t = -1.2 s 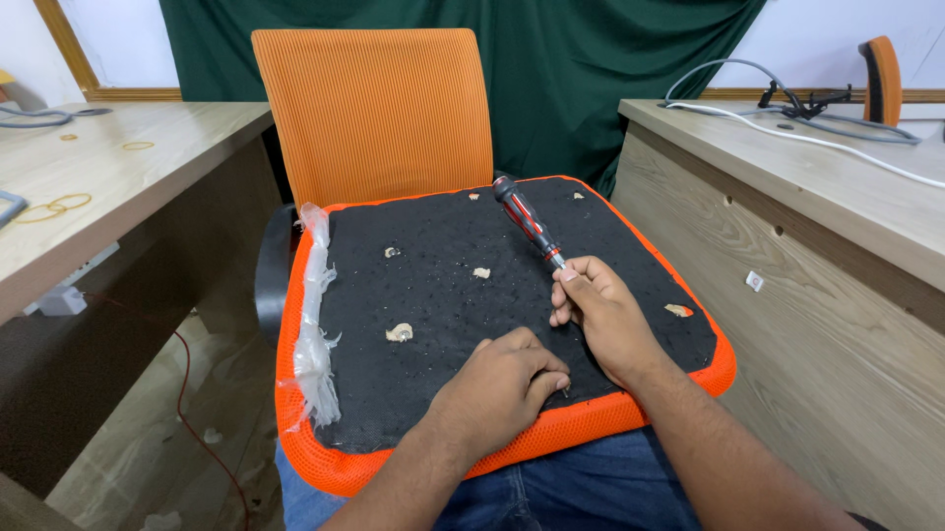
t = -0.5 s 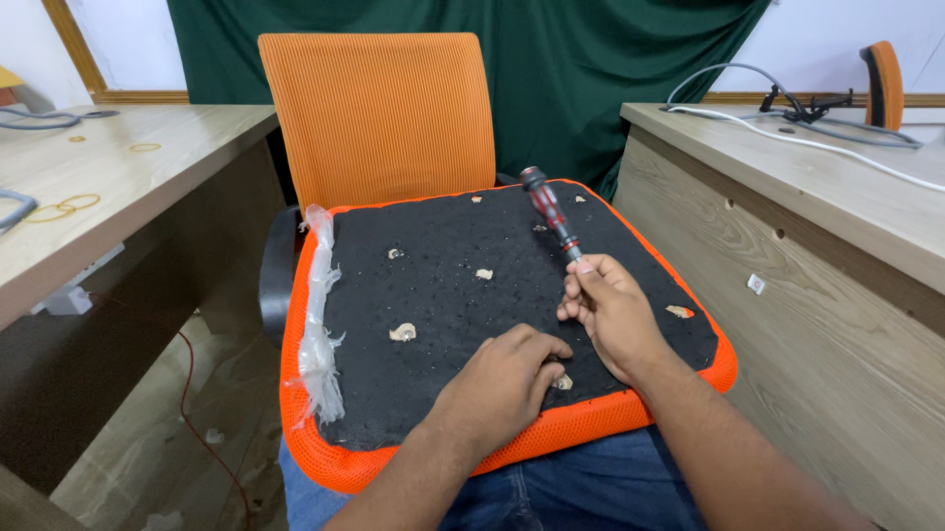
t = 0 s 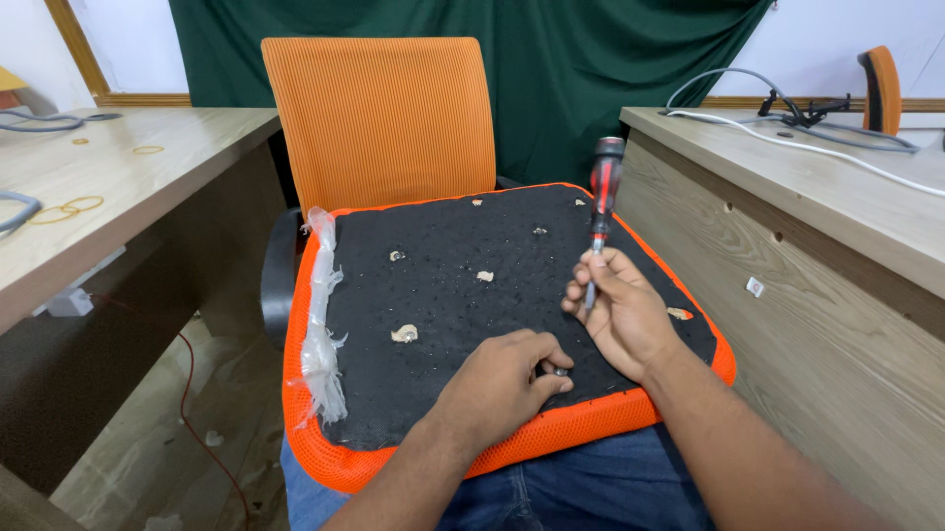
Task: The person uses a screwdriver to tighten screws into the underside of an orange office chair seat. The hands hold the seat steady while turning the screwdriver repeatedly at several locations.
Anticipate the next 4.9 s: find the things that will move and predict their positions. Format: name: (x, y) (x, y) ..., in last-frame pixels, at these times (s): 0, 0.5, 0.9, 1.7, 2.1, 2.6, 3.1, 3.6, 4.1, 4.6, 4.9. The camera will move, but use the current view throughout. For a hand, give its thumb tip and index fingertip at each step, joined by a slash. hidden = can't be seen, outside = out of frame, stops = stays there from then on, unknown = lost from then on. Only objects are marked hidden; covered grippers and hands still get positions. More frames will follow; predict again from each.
red and black screwdriver: (601, 224) (585, 241) (566, 249) (568, 267) (558, 267) (560, 272) (556, 274) (546, 275) (548, 279) (565, 277) (564, 275)
left hand: (570, 385)/(561, 371) (568, 382)/(559, 366) (564, 379)/(563, 364) (571, 388)/(537, 364) (570, 385)/(530, 364) (570, 383)/(543, 372) stops
right hand: (595, 257)/(585, 262) (572, 275)/(562, 275) (557, 291)/(549, 293) (559, 308)/(553, 306) (546, 317)/(545, 316) (547, 319)/(545, 313) (550, 320)/(550, 319) (549, 323)/(537, 322) (548, 328)/(552, 328) stops

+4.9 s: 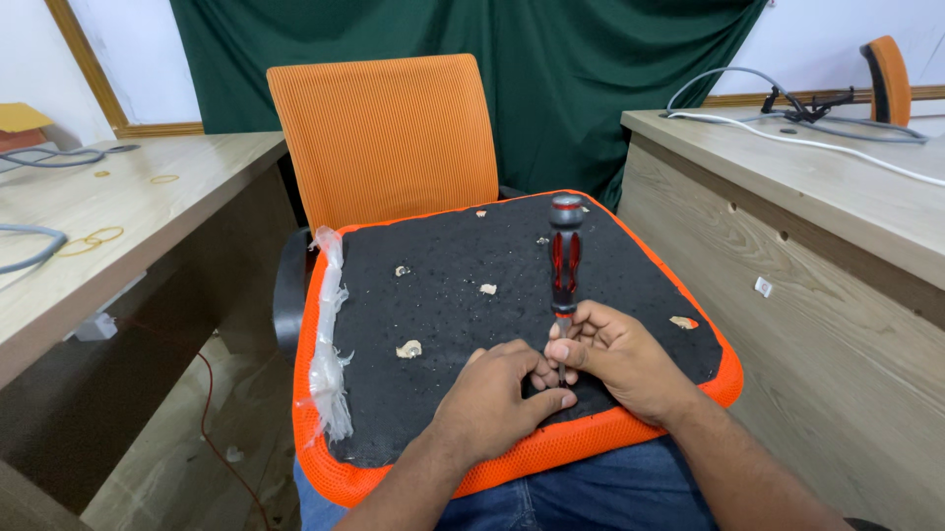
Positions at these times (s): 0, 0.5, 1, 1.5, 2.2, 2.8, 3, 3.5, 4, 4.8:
left hand: (572, 400)/(551, 391) (570, 403)/(547, 385) (572, 410)/(547, 382) (580, 410)/(554, 382) (544, 399)/(550, 385) (552, 405)/(548, 387) (552, 403)/(551, 386) (546, 392)/(552, 386) stops
right hand: (556, 345)/(554, 340) (561, 345)/(561, 335) (560, 338)/(539, 334) (568, 334)/(537, 332) (575, 329)/(543, 327) (572, 333)/(547, 334) (565, 337)/(550, 338) stops

